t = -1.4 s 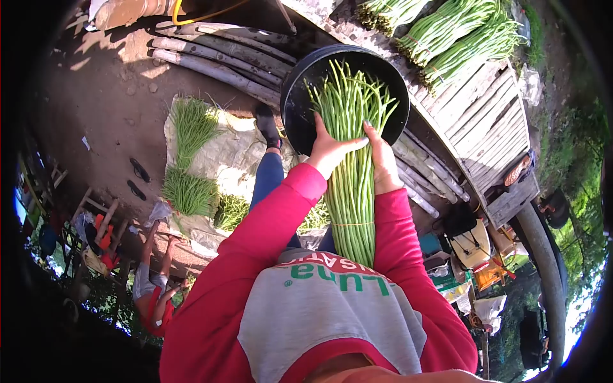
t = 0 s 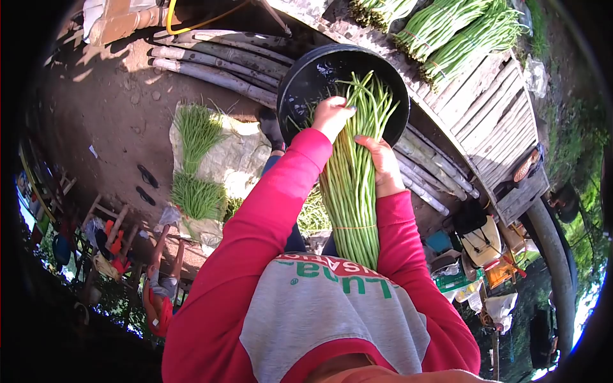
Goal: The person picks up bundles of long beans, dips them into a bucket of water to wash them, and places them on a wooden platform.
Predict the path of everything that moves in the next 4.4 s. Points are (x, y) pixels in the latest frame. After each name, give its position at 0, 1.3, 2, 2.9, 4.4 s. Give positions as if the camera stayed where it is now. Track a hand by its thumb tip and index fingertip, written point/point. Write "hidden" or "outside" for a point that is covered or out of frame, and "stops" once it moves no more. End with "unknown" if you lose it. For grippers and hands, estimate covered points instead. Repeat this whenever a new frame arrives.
bundle of long green beans: (352, 172) (353, 177) (347, 183) (356, 155) (359, 147)
left hand: (355, 106)/(352, 103) (332, 176)/(326, 171) (338, 173)/(336, 166) (291, 109)/(280, 86) (293, 110)/(281, 87)
right hand: (358, 140)/(357, 128) (370, 131)/(360, 126) (377, 138)/(363, 150) (375, 170)/(371, 148) (378, 164)/(373, 127)

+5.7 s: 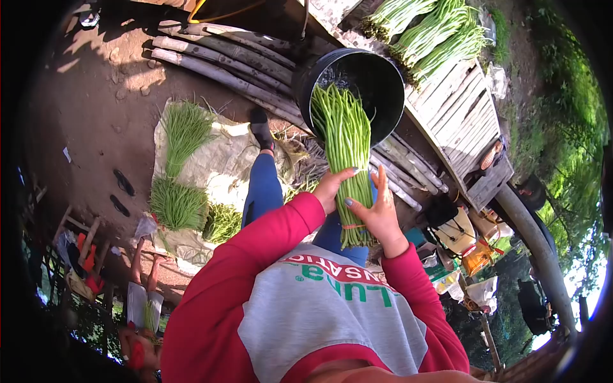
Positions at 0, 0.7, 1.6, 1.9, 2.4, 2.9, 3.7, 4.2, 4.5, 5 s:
bundle of long green beans: (349, 161) (366, 161) (366, 178) (366, 180) (365, 179) stops
left hand: (355, 171)/(363, 165) (347, 117)/(357, 118) (351, 116)/(354, 115) (351, 123)/(354, 123) (345, 95)/(344, 81) (337, 113)/(344, 113) (335, 107)/(335, 107) (379, 106)/(373, 106) (355, 93)/(351, 93) (361, 95)/(359, 92)
right hand: (350, 203)/(383, 167) (366, 255)/(395, 213) (367, 245)/(384, 210) (367, 245)/(384, 210) (369, 244)/(385, 209) (369, 244)/(384, 209) (370, 243)/(384, 209) (370, 243)/(384, 209) (373, 241)/(384, 208) (375, 241)/(387, 206)

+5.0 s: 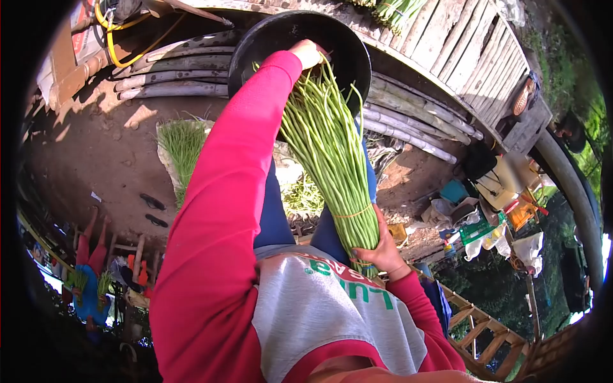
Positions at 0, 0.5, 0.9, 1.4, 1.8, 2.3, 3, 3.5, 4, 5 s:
bundle of long green beans: (337, 168) (322, 175) (310, 123) (304, 155) (284, 117) (290, 120) (338, 150) (475, 204) hidden outside
black plastic bucket: (301, 73) (301, 73) (288, 69) (278, 71) (280, 71) (276, 77) (291, 75) (293, 77) (303, 77) (266, 76)
left hand: (325, 60)/(324, 57) (279, 72)/(278, 46) (250, 95)/(228, 78) (248, 94)/(230, 77) (254, 93)/(233, 75) (251, 94)/(228, 77) (250, 98)/(230, 75) (244, 99)/(226, 78) (241, 100)/(223, 80) (246, 98)/(224, 82)
right hand: (354, 252)/(373, 203) (361, 249)/(373, 195) (330, 130)/(334, 122) (362, 211)/(364, 172) (268, 92)/(274, 107) (296, 112)/(307, 125) (388, 216)/(401, 167) (520, 303)/(513, 240) unknown

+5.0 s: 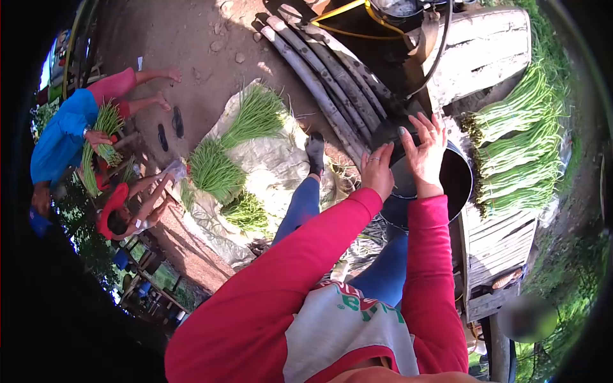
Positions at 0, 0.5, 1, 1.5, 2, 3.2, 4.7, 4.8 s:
bundle of long green beans: (253, 119) (253, 119) (256, 123) (245, 142) (262, 171) (426, 278) (443, 237) (444, 241)
black plastic bucket: (427, 180) (386, 155) (414, 164) (378, 154) (351, 165) (427, 187) stops
left hand: (388, 167)/(390, 145) (253, 143)/(239, 132) (241, 134)/(235, 120) (237, 150)/(239, 151) (251, 185)/(266, 176) (401, 160)/(399, 131) (391, 161)/(397, 139) (392, 159)/(396, 138)
right hand: (403, 132)/(413, 119) (417, 126)/(423, 124) (427, 130)/(433, 131) (409, 124)/(414, 108) (270, 215)/(278, 188) (442, 314)/(421, 297) (464, 265)/(449, 248) (465, 272)/(447, 255)

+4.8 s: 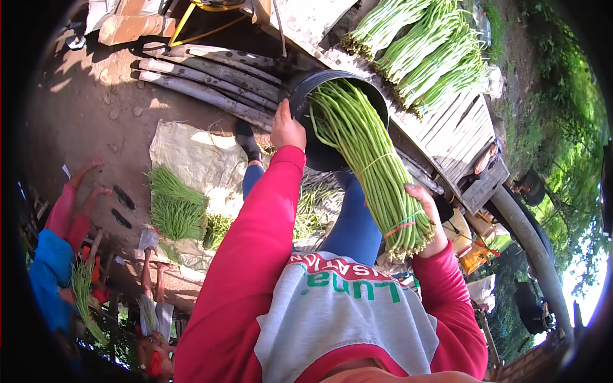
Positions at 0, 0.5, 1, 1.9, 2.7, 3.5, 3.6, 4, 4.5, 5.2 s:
bundle of long green beans: (374, 165) (365, 162) (338, 131) (361, 164) (358, 201) (362, 196) (360, 196) (357, 185) (358, 188) (348, 191)
black plastic bucket: (338, 120) (336, 120) (326, 119) (331, 127) (333, 119) (333, 119) (333, 119) (333, 119) (326, 124) (322, 120)
left hand: (292, 118)/(285, 99) (292, 119)/(286, 101) (289, 119)/(283, 101) (294, 124)/(278, 109) (327, 128)/(322, 127) (364, 154)/(331, 132) (356, 143)/(335, 131) (324, 105)/(317, 113) (320, 132)/(310, 129) (313, 124)/(313, 111)
right hand: (408, 183)/(382, 175) (393, 178)/(373, 175) (339, 111)/(332, 121) (395, 178)/(367, 172) (392, 250)/(361, 238) (386, 239)/(360, 223) (387, 239)/(359, 222) (391, 239)/(351, 241) (403, 213)/(370, 202) (390, 217)/(369, 211)

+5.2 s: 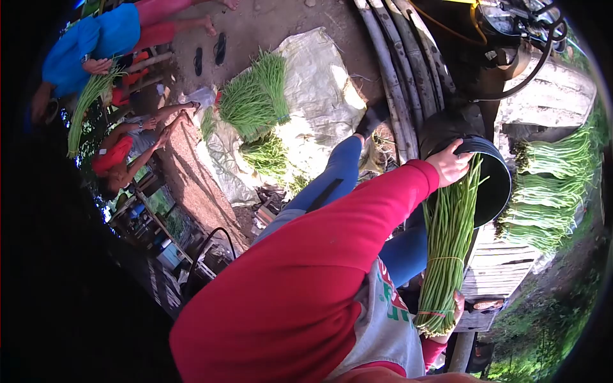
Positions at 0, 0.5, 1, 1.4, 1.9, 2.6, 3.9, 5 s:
bundle of long green beans: (447, 244) (452, 228) (456, 196) (458, 234) (454, 224) (428, 247) (470, 238) (456, 209)
black plastic bucket: (465, 175) (466, 177) (466, 178) (469, 177) (469, 181) (469, 186) (472, 191) (473, 192)
left hand: (459, 171)/(466, 163) (458, 171)/(463, 164) (459, 170)/(466, 163) (459, 172)/(466, 163) (458, 174)/(469, 170) (441, 213)/(442, 218) (451, 149)/(467, 135) (453, 149)/(467, 135)
right hand: (459, 289)/(442, 270) (466, 249)/(451, 240) (462, 173)/(453, 172) (464, 268)/(469, 244) (442, 246)/(466, 223) (373, 294)/(413, 286) (446, 279)/(471, 253) (449, 221)/(464, 202)

